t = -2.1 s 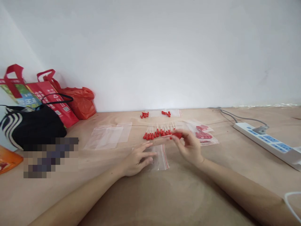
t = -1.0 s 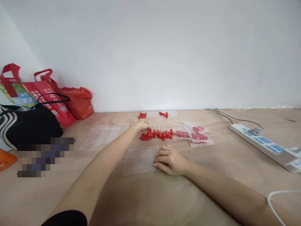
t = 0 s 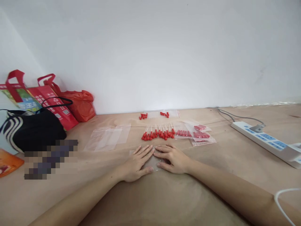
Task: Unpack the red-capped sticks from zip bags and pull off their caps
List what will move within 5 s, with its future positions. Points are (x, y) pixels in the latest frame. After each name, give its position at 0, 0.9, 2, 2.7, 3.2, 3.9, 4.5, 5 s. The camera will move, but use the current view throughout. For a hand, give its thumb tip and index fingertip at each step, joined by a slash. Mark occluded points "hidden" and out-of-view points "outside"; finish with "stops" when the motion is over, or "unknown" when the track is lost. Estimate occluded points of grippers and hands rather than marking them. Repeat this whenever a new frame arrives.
clear zip bag: (148, 161) (112, 138) (106, 141) (103, 143) stops
clear zip bag: (197, 127) (197, 127) (195, 128) (154, 165) (150, 168) (146, 175) stops
left hand: (153, 170)/(156, 151) (109, 136)/(106, 136) (124, 144)/(122, 137) (125, 142)/(134, 137) (154, 168)/(159, 161) (155, 159)/(161, 160) (155, 159)/(158, 164) (157, 163)/(153, 167)
right hand: (159, 167)/(153, 155) (162, 160)/(159, 157) (199, 128)/(199, 130) (161, 144)/(162, 145) (161, 158)/(159, 151) (161, 166)/(156, 153) (165, 166)/(161, 166) (161, 166)/(165, 168)

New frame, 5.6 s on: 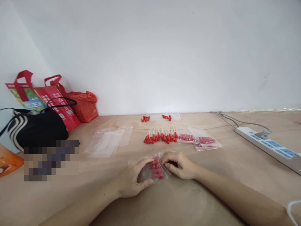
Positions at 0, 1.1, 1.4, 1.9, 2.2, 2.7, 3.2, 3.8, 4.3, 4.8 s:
clear zip bag: (150, 171) (151, 163) (152, 163) (152, 164) (153, 164) (153, 164) (153, 165) (149, 166) stops
bunch of red-capped sticks: hidden hidden (158, 161) (161, 158) (166, 158) (175, 148) (171, 124) (153, 135) hidden hidden
right hand: (168, 167)/(163, 168) (165, 163)/(168, 154) (160, 175)/(163, 159) (161, 166)/(163, 163) (169, 162)/(167, 157) (176, 150)/(176, 147) (170, 124)/(171, 123) (155, 135)/(153, 135) (161, 137)/(161, 136) (163, 142)/(161, 136)

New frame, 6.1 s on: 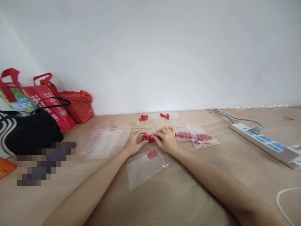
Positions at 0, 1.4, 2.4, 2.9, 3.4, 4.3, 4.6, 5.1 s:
clear zip bag: (147, 168) (152, 165) (151, 167) (152, 168) (149, 169) (119, 141) (109, 144) (106, 143)
bunch of red-capped sticks: (150, 156) (153, 160) (166, 159) (179, 131) (173, 133) stops
left hand: (147, 140)/(146, 134) (154, 169)/(157, 154) (154, 171)/(161, 158) (154, 174)/(154, 151) (149, 156)/(148, 153) (114, 136)/(110, 133) (101, 142)/(101, 138) (120, 145)/(116, 138)
right hand: (153, 136)/(153, 136) (158, 166)/(160, 158) (170, 167)/(168, 160) (185, 128)/(184, 126) (175, 133)/(171, 130) (171, 135)/(173, 134) (180, 137)/(182, 133) (188, 131)/(187, 133)

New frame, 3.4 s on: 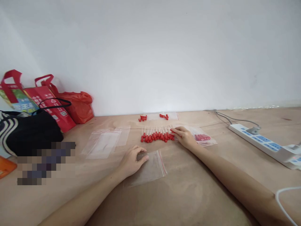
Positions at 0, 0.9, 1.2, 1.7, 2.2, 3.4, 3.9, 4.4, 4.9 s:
clear zip bag: (147, 168) (119, 141) (108, 144) (106, 143) (105, 146) stops
clear zip bag: (183, 134) (183, 134) (183, 134) (183, 133) (174, 128) (153, 168) stops
left hand: (147, 156)/(147, 153) (113, 137)/(109, 134) (101, 142)/(100, 138) (119, 145)/(115, 138) (116, 140)/(114, 136) (161, 162)/(167, 156) (161, 162)/(167, 157) (161, 161)/(169, 161) (165, 162)/(169, 163)
right hand: (174, 133)/(170, 131) (170, 135)/(172, 135) (178, 137)/(181, 133) (186, 132)/(186, 133) (184, 118)/(188, 122) (173, 166)/(172, 166) (172, 167)/(172, 170) (170, 170)/(174, 172) (172, 167)/(176, 171)

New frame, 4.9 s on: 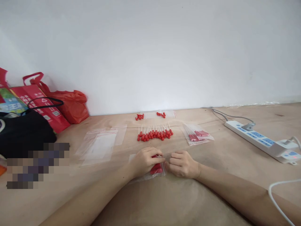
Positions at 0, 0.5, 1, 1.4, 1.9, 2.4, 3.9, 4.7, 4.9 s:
left hand: (161, 160)/(165, 161) (160, 161)/(164, 162) (159, 159)/(160, 162) (160, 161)/(162, 164) (161, 162)/(159, 166) (161, 164)/(156, 169) (148, 175)/(152, 158) (149, 172)/(153, 159) (149, 172)/(152, 158)
right hand: (168, 166)/(173, 170) (168, 165)/(174, 170) (167, 165)/(172, 169) (166, 164)/(169, 168) (166, 166)/(168, 170) (165, 167)/(167, 171) (161, 167)/(156, 160) (161, 174)/(161, 163) (162, 172)/(163, 163)

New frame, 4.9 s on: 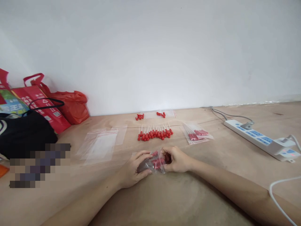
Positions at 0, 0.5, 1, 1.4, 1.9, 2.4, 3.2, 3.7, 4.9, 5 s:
bunch of red-capped sticks: (161, 161) (167, 159) (175, 153) (190, 123) (176, 129) (175, 131) (173, 131) (175, 132) stops
right hand: (162, 171)/(163, 162) (169, 168)/(168, 160) (180, 159)/(174, 154) (190, 126)/(188, 124) (176, 130)/(172, 129) (175, 135)/(171, 129) (178, 134)/(173, 130) (177, 133)/(178, 132) (164, 159)/(160, 157) (163, 163)/(158, 155)

